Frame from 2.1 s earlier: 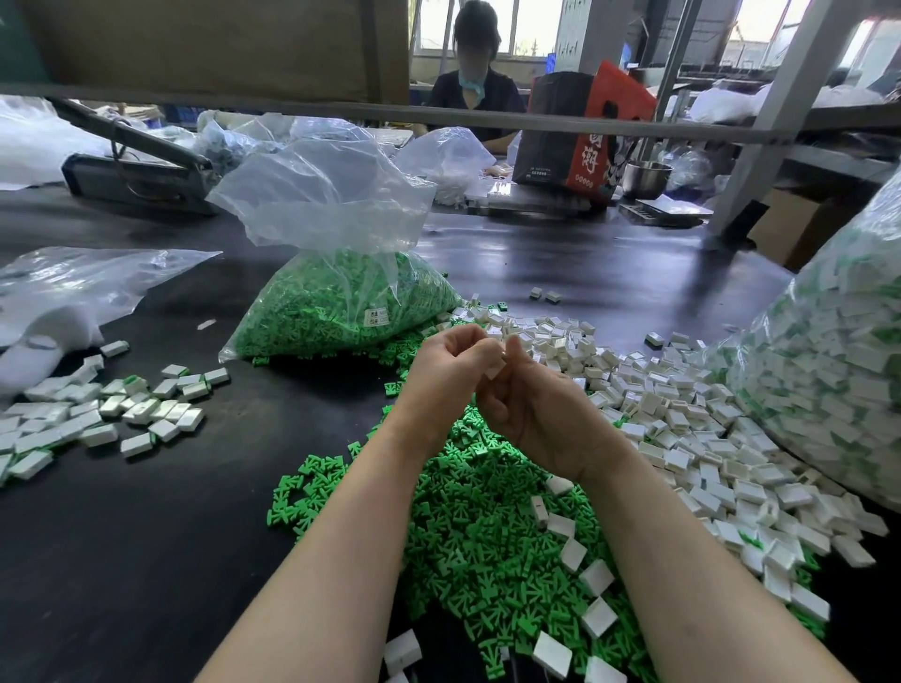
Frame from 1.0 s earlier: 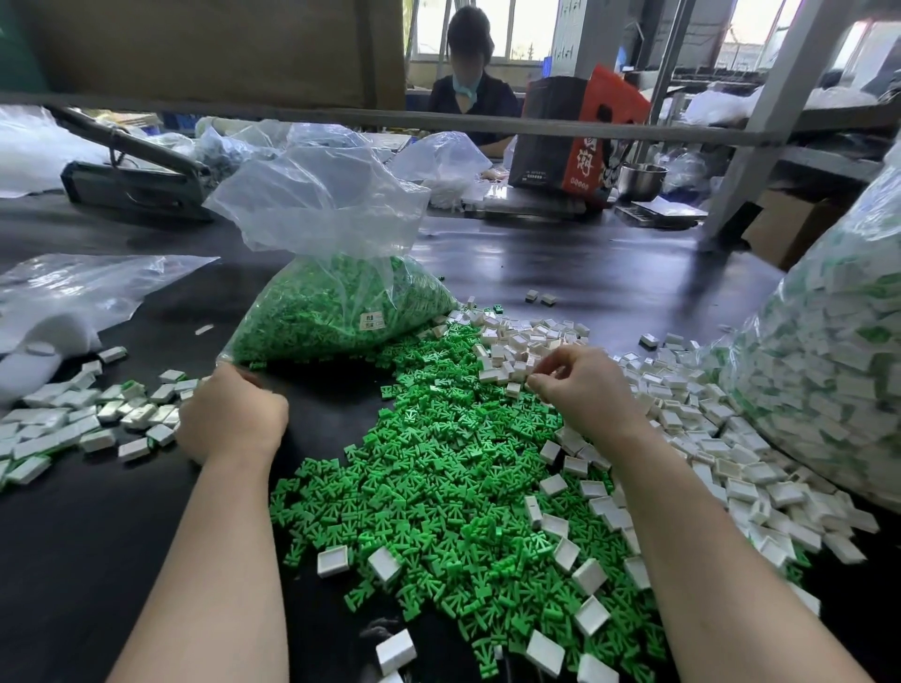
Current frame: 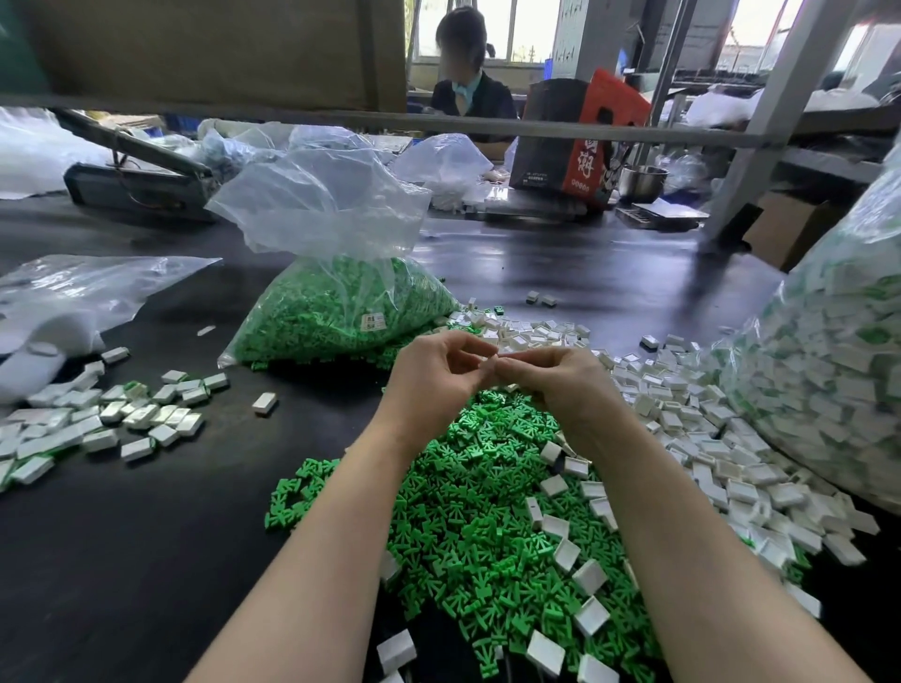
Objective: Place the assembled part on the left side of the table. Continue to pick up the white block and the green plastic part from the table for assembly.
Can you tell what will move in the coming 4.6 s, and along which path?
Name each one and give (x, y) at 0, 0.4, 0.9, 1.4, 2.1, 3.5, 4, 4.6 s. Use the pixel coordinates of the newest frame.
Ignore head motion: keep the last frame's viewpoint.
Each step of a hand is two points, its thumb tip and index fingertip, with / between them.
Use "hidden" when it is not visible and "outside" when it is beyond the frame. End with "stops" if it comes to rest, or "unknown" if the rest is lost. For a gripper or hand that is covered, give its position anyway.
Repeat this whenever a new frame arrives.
white plastic block: (487, 360) (471, 350) (458, 342) (481, 346) (493, 357) (486, 345) (486, 364) (488, 369)
small green plastic part: hidden hidden (486, 381) (495, 349) (499, 347) (493, 349) (492, 368) (494, 374)
left hand: (499, 369)/(497, 355) (491, 361)/(474, 343) (476, 347)/(466, 343) (496, 359)/(482, 355) (513, 372)/(487, 366) (490, 353)/(488, 344) (480, 362)/(483, 390) (488, 374)/(488, 397)
right hand: (492, 364)/(495, 364) (473, 432)/(471, 410) (498, 387)/(487, 379) (501, 355)/(496, 341) (504, 346)/(505, 343) (496, 350)/(498, 346) (493, 362)/(495, 376) (492, 382)/(497, 400)

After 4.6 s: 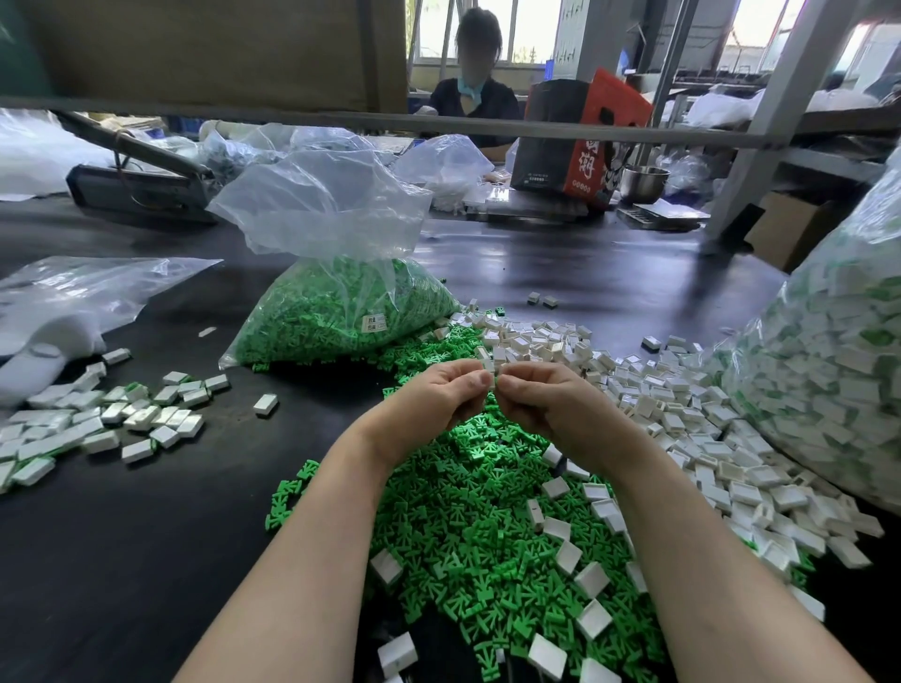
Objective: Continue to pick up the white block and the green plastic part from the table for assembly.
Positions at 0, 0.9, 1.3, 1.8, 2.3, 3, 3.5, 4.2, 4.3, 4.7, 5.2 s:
white plastic block: (490, 370) (491, 384) (490, 384) (487, 379) (489, 387) (482, 386) (448, 368) (478, 371) (480, 371) (479, 377) (481, 387)
small green plastic part: (496, 376) hidden hidden (491, 382) hidden hidden (539, 354) (487, 371) (485, 374) stops
left hand: (490, 375)/(490, 398) (496, 387)/(506, 412) (493, 387)/(504, 411) (491, 380)/(498, 403) (492, 395)/(513, 412) (485, 387)/(481, 405) (451, 365)/(444, 392) (480, 369)/(484, 398) (483, 370)/(485, 398) (479, 377)/(470, 404) (483, 387)/(479, 411)
right hand: (493, 384)/(499, 402) (487, 396)/(488, 414) (490, 395)/(489, 415) (490, 386)/(492, 407) (485, 402)/(483, 417) (483, 394)/(481, 412) (537, 367)/(531, 382) (486, 372)/(493, 401) (480, 374)/(490, 403) (480, 380)/(488, 407) (481, 394)/(487, 418)

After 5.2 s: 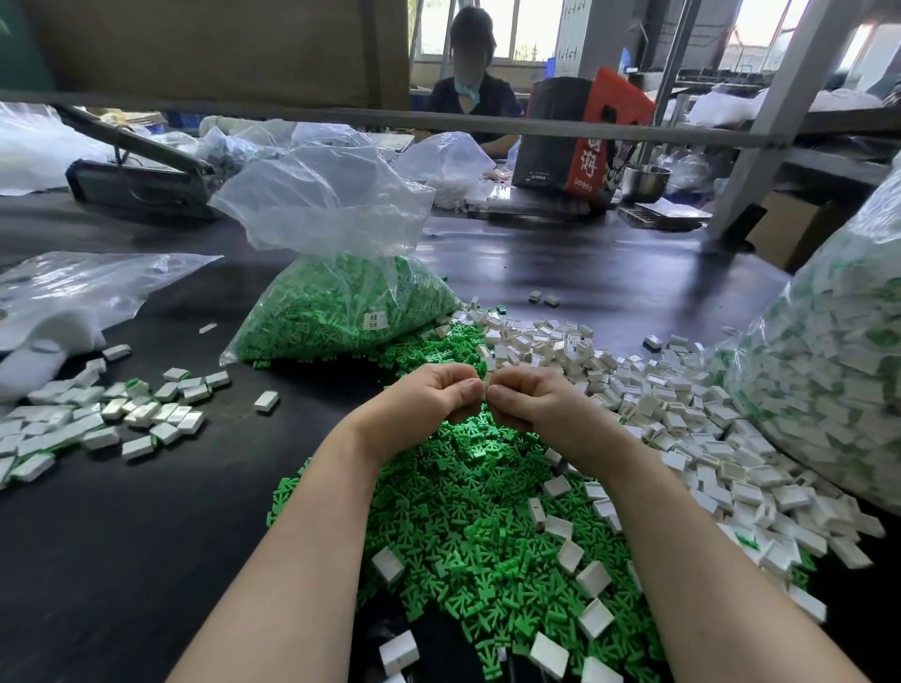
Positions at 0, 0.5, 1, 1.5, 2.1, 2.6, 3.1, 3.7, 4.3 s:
white plastic block: (483, 384) (485, 381) (483, 375) (477, 361) (478, 365) (480, 378) (481, 387) (487, 377) (487, 379)
small green plastic part: (486, 378) (486, 378) (487, 377) (492, 355) (484, 368) (485, 381) hidden hidden hidden
left hand: (485, 384)/(481, 409) (486, 383)/(485, 404) (480, 374)/(479, 399) (471, 358)/(478, 390) (474, 357)/(477, 392) (482, 376)/(483, 397) (481, 389)/(481, 404) (486, 377)/(485, 402) (485, 379)/(481, 404)
right hand: (483, 392)/(488, 416) (486, 390)/(493, 412) (484, 379)/(488, 403) (496, 355)/(495, 381) (487, 360)/(489, 384) (485, 382)/(485, 405) (480, 392)/(487, 414) (490, 383)/(491, 404) (488, 386)/(487, 403)

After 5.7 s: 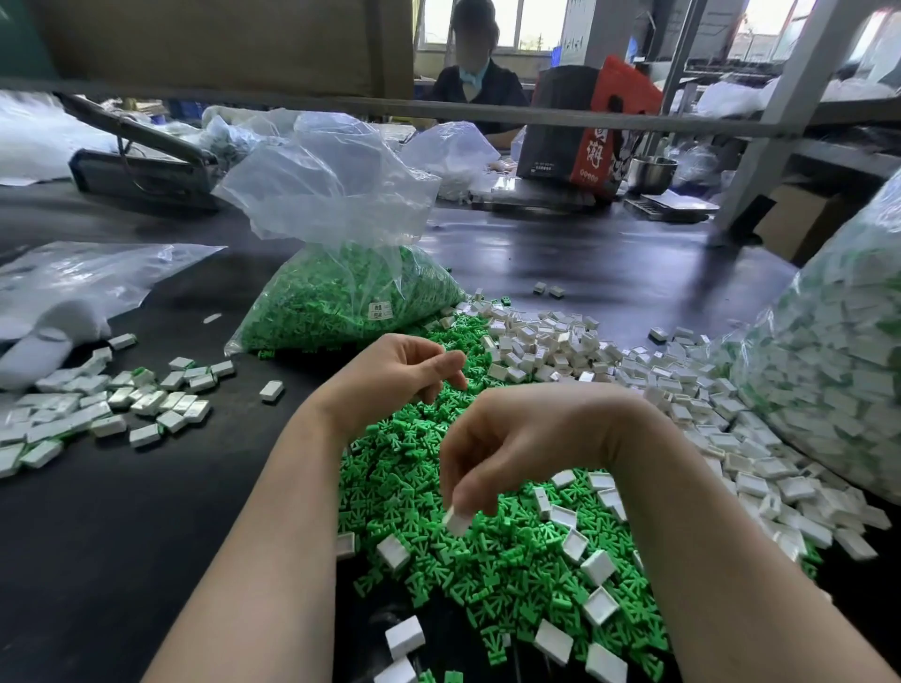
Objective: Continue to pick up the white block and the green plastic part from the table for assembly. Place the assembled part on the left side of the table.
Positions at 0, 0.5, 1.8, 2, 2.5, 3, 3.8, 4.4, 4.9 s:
white plastic block: (458, 520) (459, 634) stops
left hand: (469, 353)/(467, 383) (463, 354)/(464, 379) (497, 373)/(495, 398) (500, 379)/(498, 390) (505, 412)/(502, 397) (488, 393)/(485, 360) (501, 404)/(501, 398) (489, 381)/(473, 371) (503, 394)/(492, 388)
right hand: (451, 509)/(452, 507) (400, 521)/(386, 547) (561, 379)/(568, 375) (540, 367)/(548, 371) (528, 373)/(523, 364) (503, 388)/(500, 388) (520, 362)/(516, 363) (516, 368)/(505, 363) (515, 369)/(503, 364)

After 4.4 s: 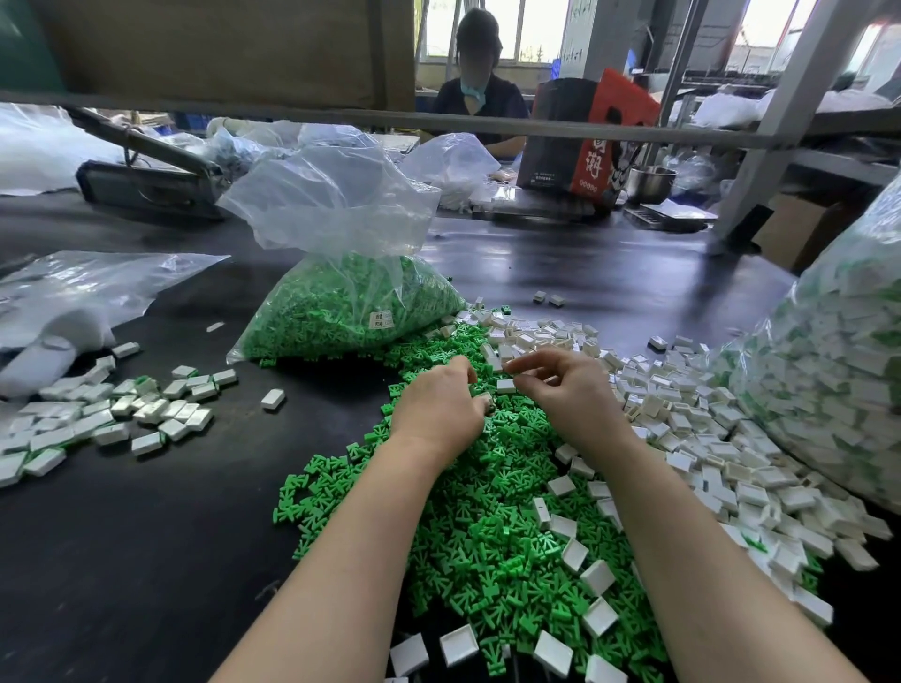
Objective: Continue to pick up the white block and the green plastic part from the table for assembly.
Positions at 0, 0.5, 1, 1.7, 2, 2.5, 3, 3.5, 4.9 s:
white plastic block: (486, 401) (499, 409) (476, 330) (502, 329) (506, 328) (507, 328) (500, 349) (504, 358) (500, 347)
small green plastic part: hidden hidden (516, 352) (523, 322) (516, 326) (510, 330) (505, 351) hidden hidden
left hand: (489, 389)/(473, 379) (503, 402)/(492, 396) (485, 339)/(469, 328) (503, 337)/(500, 332) (507, 335)/(508, 328) (508, 336)/(507, 327) (493, 350)/(492, 368) (496, 358)/(492, 383) (495, 353)/(503, 344)
right hand: (516, 377)/(505, 371) (514, 377)/(503, 372) (520, 358)/(512, 341) (528, 323)/(529, 318) (520, 326)/(521, 322) (515, 329)/(515, 328) (509, 347)/(507, 364) (505, 367)/(511, 389) (495, 350)/(496, 386)

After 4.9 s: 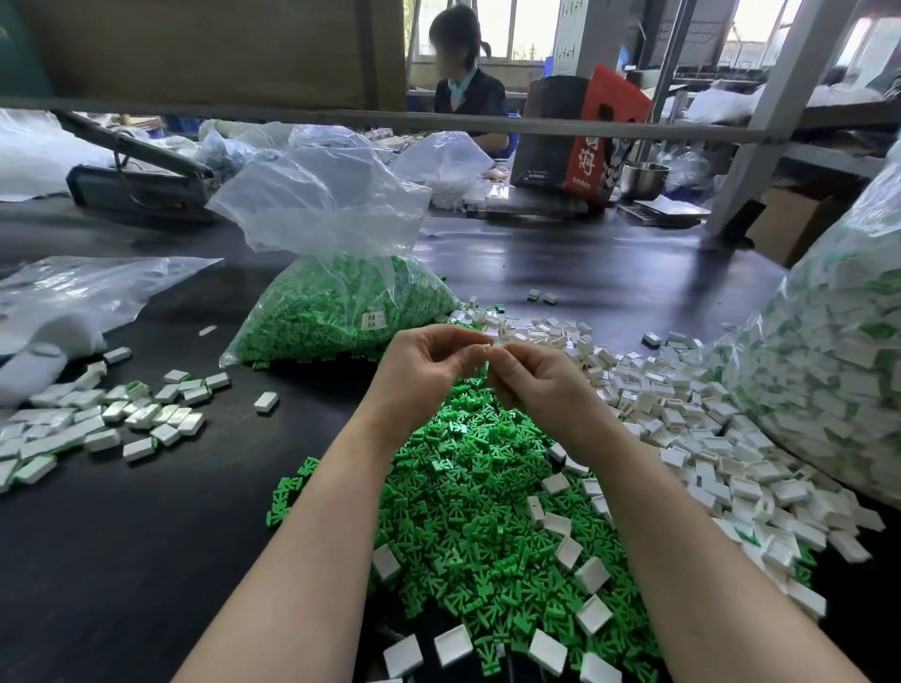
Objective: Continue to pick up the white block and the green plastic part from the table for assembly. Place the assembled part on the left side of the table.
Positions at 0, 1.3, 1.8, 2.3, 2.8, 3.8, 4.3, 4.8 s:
white plastic block: (491, 346) (506, 341) (504, 343) (504, 350) (489, 342) (226, 403) stops
white plastic block: hidden hidden hidden hidden hidden hidden (545, 369) (503, 358)
left hand: (487, 352)/(495, 343) (496, 347)/(514, 339) (499, 350)/(511, 346) (499, 359)/(511, 354) (483, 350)/(495, 350) (367, 351)/(370, 356) (464, 366)/(466, 366) (510, 367)/(503, 360)
right hand: (487, 349)/(489, 385) (504, 339)/(468, 363) (500, 342)/(479, 378) (499, 350)/(485, 387) (486, 339)/(476, 387) (572, 390)/(572, 363) (544, 363)/(544, 363) (498, 368)/(505, 351)

